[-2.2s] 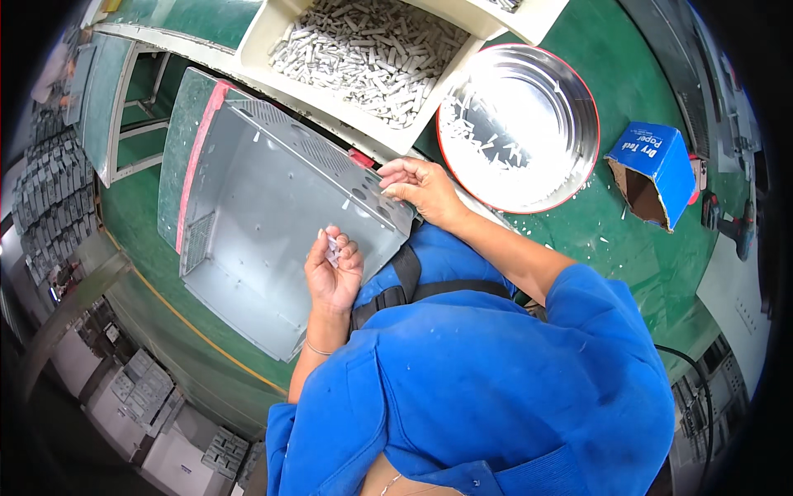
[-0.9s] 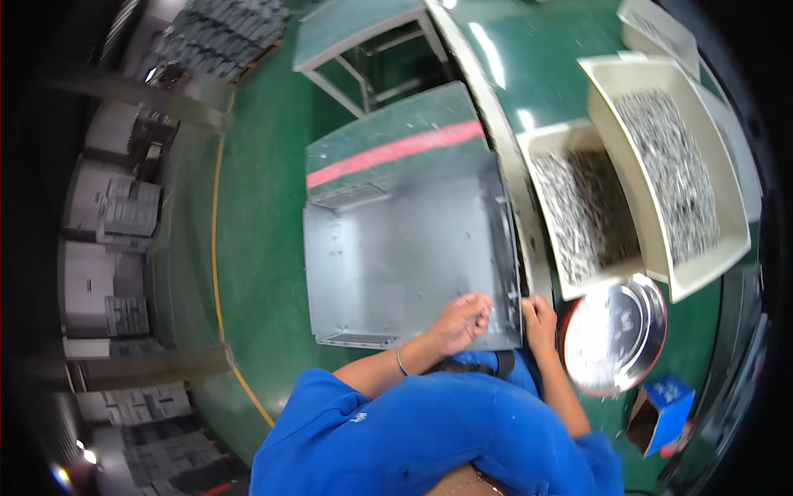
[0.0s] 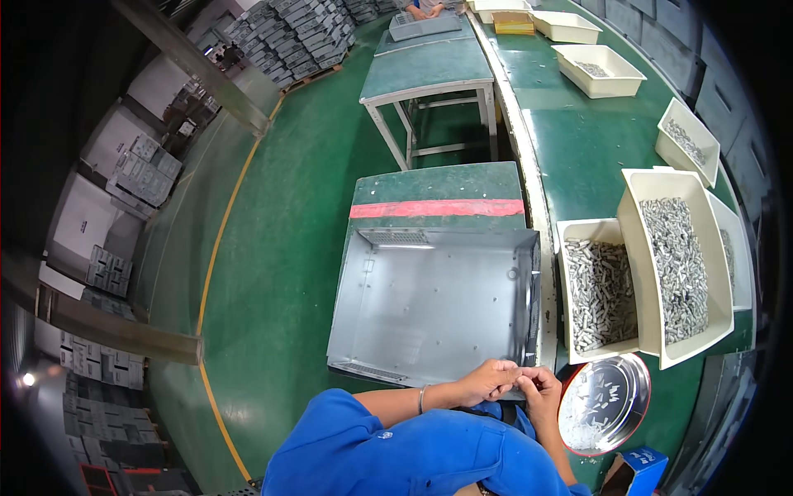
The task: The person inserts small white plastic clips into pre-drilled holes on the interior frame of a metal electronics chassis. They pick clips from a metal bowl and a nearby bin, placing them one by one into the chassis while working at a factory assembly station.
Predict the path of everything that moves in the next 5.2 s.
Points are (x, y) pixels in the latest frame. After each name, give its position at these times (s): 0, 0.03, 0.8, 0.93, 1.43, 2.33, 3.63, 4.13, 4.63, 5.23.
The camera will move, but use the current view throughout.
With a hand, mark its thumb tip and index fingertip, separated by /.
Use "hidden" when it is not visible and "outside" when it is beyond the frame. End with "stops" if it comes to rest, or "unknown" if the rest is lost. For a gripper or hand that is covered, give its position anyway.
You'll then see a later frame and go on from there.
handful of small white plastic clips: hidden hidden hidden hidden hidden hidden (469, 368) (470, 369) (458, 367) (449, 357)
small white plastic clip: (518, 376) (519, 376) (542, 381) (537, 378) (531, 378) (519, 378) (520, 383) hidden hidden hidden
right hand: (521, 378)/(520, 375) (521, 379)/(521, 376) (545, 378)/(546, 379) (533, 380)/(533, 380) (536, 379)/(532, 386) (523, 381)/(521, 379) (524, 381)/(520, 388) (523, 378)/(520, 388) (533, 377)/(531, 388) (462, 347)/(467, 341)

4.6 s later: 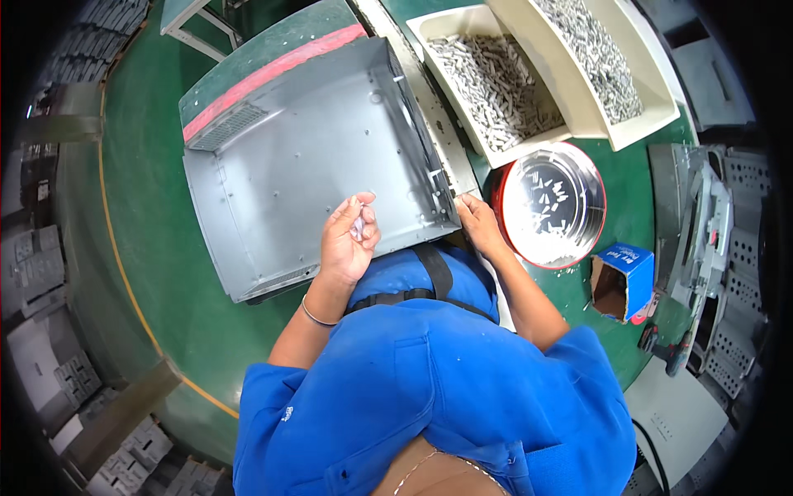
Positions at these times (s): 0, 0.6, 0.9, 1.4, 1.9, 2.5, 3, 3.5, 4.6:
handful of small white plastic clips: (358, 228) (341, 223) (318, 214) (316, 209) (313, 211) hidden hidden hidden hidden
small white plastic clip: hidden hidden (322, 186) (367, 63) (387, 46) (387, 48) (386, 49) hidden hidden
left hand: (352, 201)/(366, 198) (333, 182)/(360, 199) (313, 178)/(331, 193) (316, 180)/(324, 189) (312, 184)/(321, 192) unknown
right hand: (455, 203)/(459, 215) (349, 203)/(352, 194) (327, 189)/(326, 182) (368, 66)/(371, 63) (384, 49)/(387, 45) (385, 51)/(387, 48) (385, 50)/(388, 48) (387, 49)/(387, 47) (391, 39)/(379, 54)

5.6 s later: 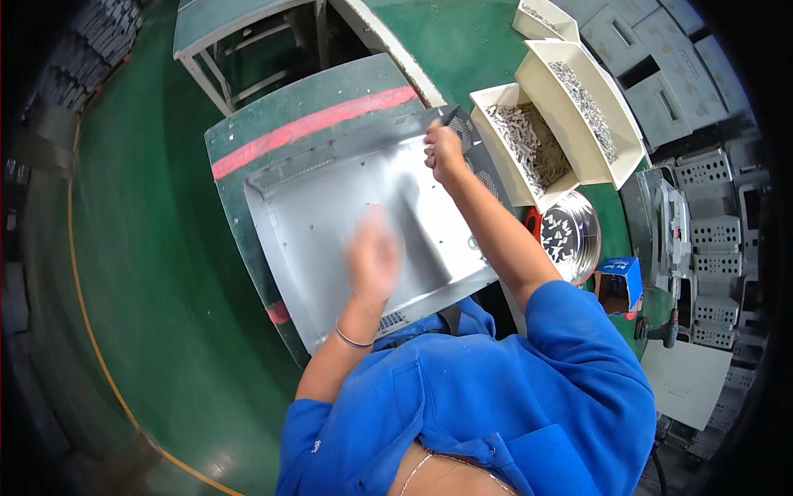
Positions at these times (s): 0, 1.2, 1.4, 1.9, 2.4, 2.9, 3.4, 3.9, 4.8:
left hand: (362, 221)/(380, 212) (377, 226)/(391, 220) (379, 227)/(393, 221) (381, 228)/(394, 222) (378, 228)/(394, 220) (382, 232)/(395, 218) (383, 231)/(393, 215) (375, 221)/(390, 222) (330, 222)/(349, 231)
right hand: (429, 125)/(422, 136) (412, 122)/(415, 118) (413, 122)/(415, 119) (416, 118)/(418, 114) (419, 117)/(419, 118) (418, 113)/(411, 120) (414, 120)/(409, 123) (419, 116)/(408, 124) (353, 205)/(361, 209)

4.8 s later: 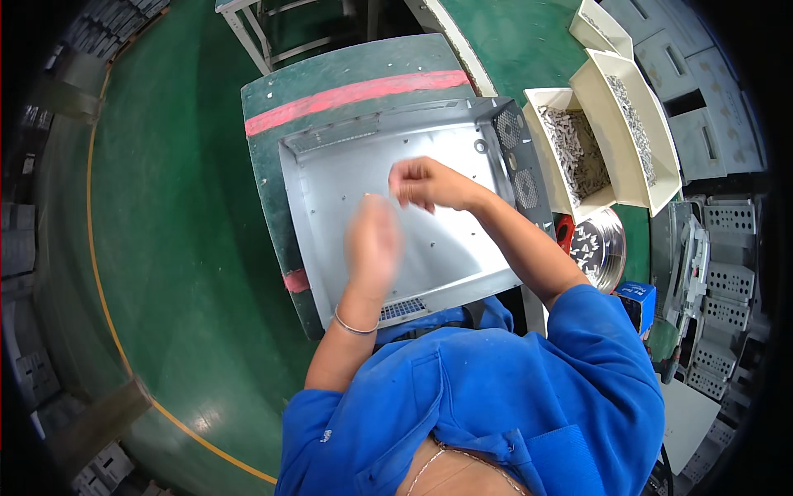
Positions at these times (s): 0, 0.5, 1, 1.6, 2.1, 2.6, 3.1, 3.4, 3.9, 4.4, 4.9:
handful of small white plastic clips: hidden hidden (384, 228) (387, 229) (388, 231) hidden hidden hidden (343, 236) stops
small white plastic clip: hidden hidden hidden hidden hidden hidden hidden (355, 207) (332, 177) (311, 150) (312, 133)
left hand: (367, 196)/(386, 208) (367, 201)/(383, 208) (377, 203)/(390, 210) (379, 203)/(393, 210) (379, 204)/(394, 209) (350, 204)/(365, 186) (345, 203)/(361, 204) (339, 205)/(350, 199) (330, 217)/(340, 212) stops
right hand: (394, 182)/(401, 187) (396, 114)/(393, 121) (401, 111)/(394, 117) (397, 109)/(389, 117) (396, 109)/(387, 115) (371, 187)/(366, 191) (361, 213)/(359, 208) (366, 211)/(366, 207) (341, 152)/(344, 160) (316, 146)/(314, 147) (314, 138)/(312, 139)

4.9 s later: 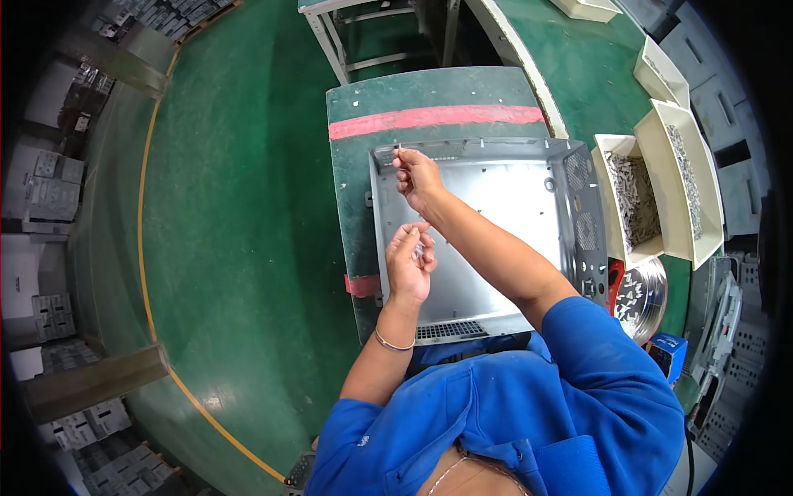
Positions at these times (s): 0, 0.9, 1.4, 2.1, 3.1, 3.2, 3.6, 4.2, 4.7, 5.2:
small white plastic clip: hidden hidden hidden hidden (387, 251) (385, 237) (377, 191) (379, 196) stops
left hand: (413, 231)/(422, 227) (415, 231)/(424, 228) (419, 231)/(426, 229) (413, 226)/(417, 222) (390, 258)/(387, 236) (377, 256)/(377, 240) (345, 275)/(350, 265) (361, 268)/(369, 259) unknown
right hand: (398, 153)/(396, 154) (404, 150)/(400, 151) (404, 149)/(400, 155) (403, 152)/(396, 157) (397, 261)/(398, 263) (397, 236)/(398, 239) (383, 189)/(383, 191) (384, 194)/(386, 200) stops

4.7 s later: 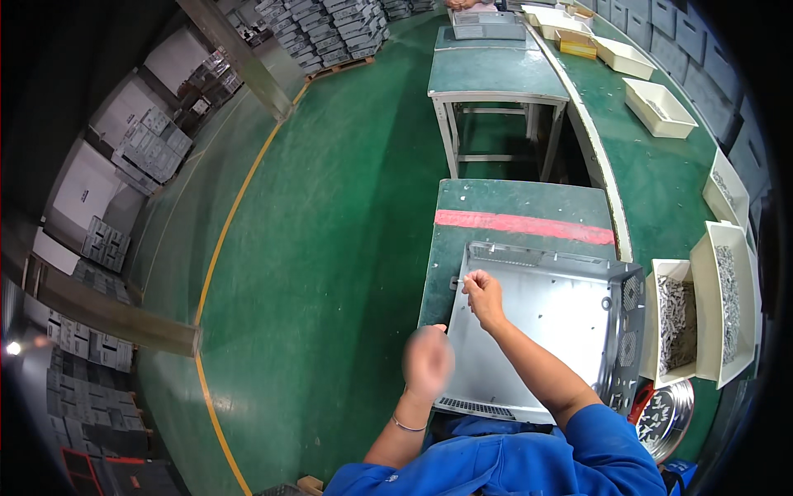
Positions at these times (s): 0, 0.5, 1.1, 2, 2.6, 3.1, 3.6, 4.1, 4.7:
handful of small white plastic clips: hidden hidden (433, 357) hidden hidden hidden (398, 370) (402, 373) hidden
right hand: (464, 279)/(464, 286) (465, 281)/(464, 287) (462, 277)/(462, 290) (461, 277)/(464, 286) (449, 353)/(453, 348) (458, 356)/(460, 355) (455, 346)/(455, 346) (447, 358)/(447, 360) (443, 356)/(446, 371)

